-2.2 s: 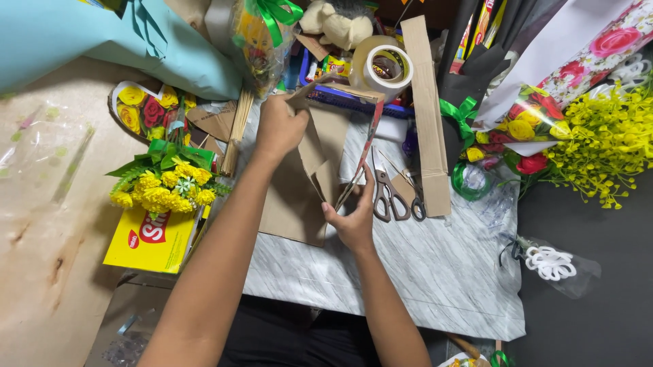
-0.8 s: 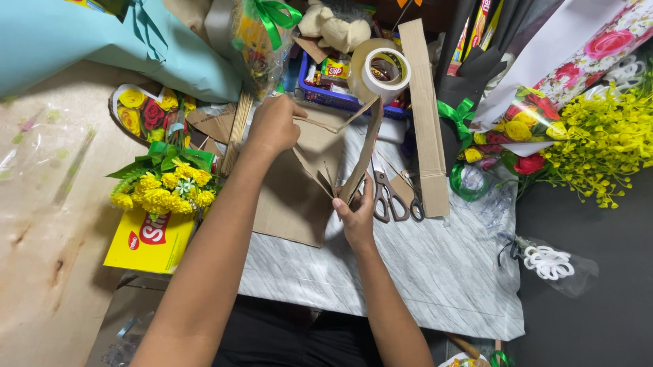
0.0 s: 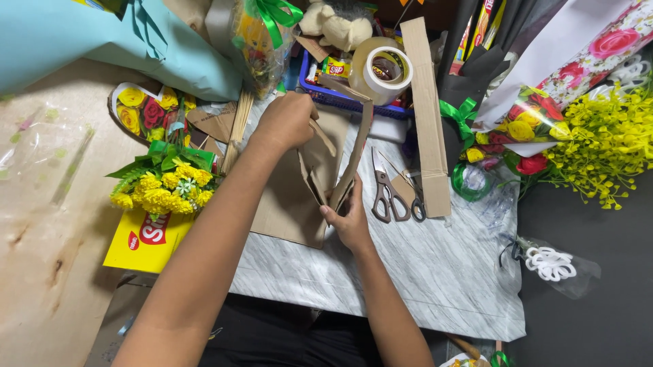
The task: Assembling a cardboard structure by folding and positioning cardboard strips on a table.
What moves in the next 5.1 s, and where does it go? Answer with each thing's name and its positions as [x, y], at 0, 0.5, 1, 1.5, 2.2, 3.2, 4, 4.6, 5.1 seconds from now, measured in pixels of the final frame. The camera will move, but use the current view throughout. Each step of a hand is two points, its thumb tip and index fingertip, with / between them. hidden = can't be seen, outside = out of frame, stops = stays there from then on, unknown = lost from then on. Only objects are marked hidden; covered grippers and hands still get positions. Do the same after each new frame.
left hand: [303, 123]/[313, 126] [308, 133]/[318, 112] [300, 123]/[308, 108] [318, 129]/[291, 90] [320, 188]/[309, 161] [328, 203]/[310, 150] [331, 206]/[310, 147] [330, 201]/[307, 145] [330, 206]/[313, 150]
right hand: [322, 206]/[350, 166] [326, 203]/[350, 166] [331, 203]/[352, 170] [331, 203]/[350, 172] [309, 208]/[337, 173] [326, 184]/[358, 150] [348, 158]/[354, 138] [327, 182]/[338, 165] [378, 145]/[396, 101]

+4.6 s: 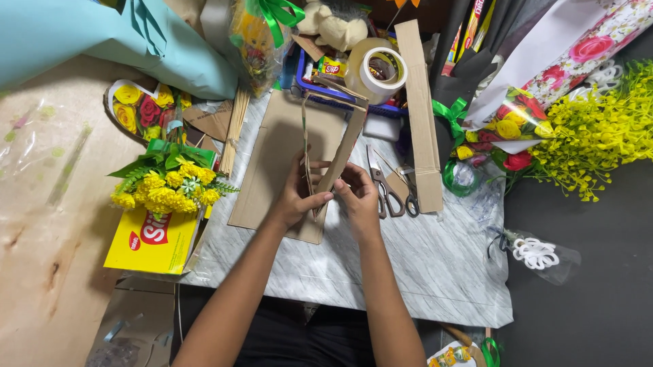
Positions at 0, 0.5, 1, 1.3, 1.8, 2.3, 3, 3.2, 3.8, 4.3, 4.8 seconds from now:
folded cardboard strip frame: [333, 147] [348, 150] [342, 155] [340, 155] [339, 157] [347, 159] [347, 159] [348, 160] [348, 159] [345, 162] [346, 155]
right hand: [331, 181]/[339, 163] [381, 144]/[398, 102] [387, 143]/[381, 123] [387, 136]/[382, 120] [387, 137]/[382, 124] [390, 136]/[383, 121] [394, 141]/[383, 127] [393, 137]/[381, 128] [394, 141]/[386, 128] [392, 148]/[380, 133] [386, 138]/[375, 116]

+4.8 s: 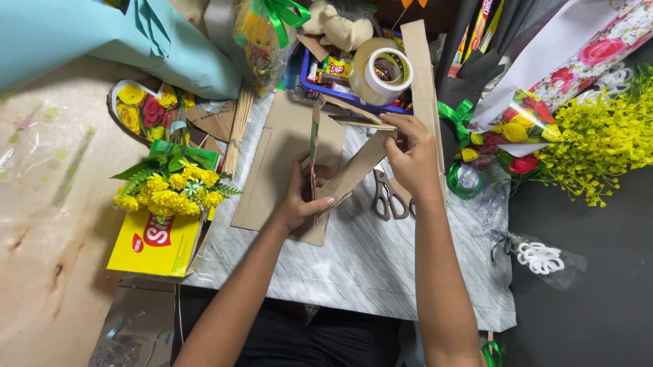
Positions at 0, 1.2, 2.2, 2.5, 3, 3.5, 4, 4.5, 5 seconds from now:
folded cardboard strip frame: [348, 156] [351, 163] [340, 164] [341, 163] [343, 161] [338, 160] stops
left hand: [330, 202]/[309, 151] [343, 186]/[315, 156] [329, 191]/[308, 139] [323, 193]/[326, 144] [321, 192]/[325, 146] [322, 192]/[326, 153] [325, 177]/[312, 180] [330, 160]/[326, 122] [312, 118]/[337, 104]
right hand: [389, 139]/[378, 116] [381, 137]/[381, 131] [362, 142]/[365, 139] [387, 144]/[368, 134] [348, 212]/[375, 166] [336, 205]/[333, 186] [329, 205]/[335, 191] [305, 218]/[336, 192] [306, 216]/[338, 192]

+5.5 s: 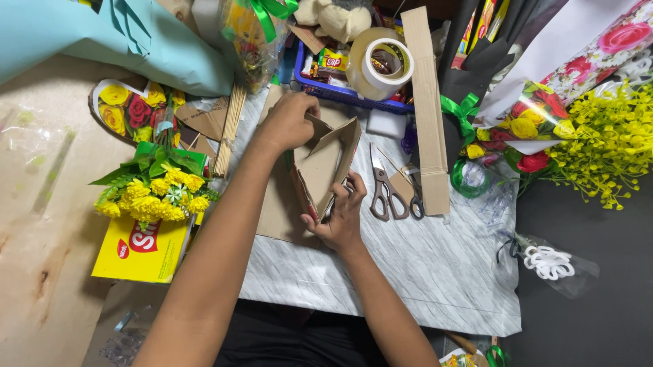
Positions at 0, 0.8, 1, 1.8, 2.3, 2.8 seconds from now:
left hand: [304, 120]/[317, 122] [333, 160]/[329, 145] [332, 159]/[331, 143] [334, 162]/[328, 128] [337, 158]/[321, 133] [338, 152]/[318, 129]

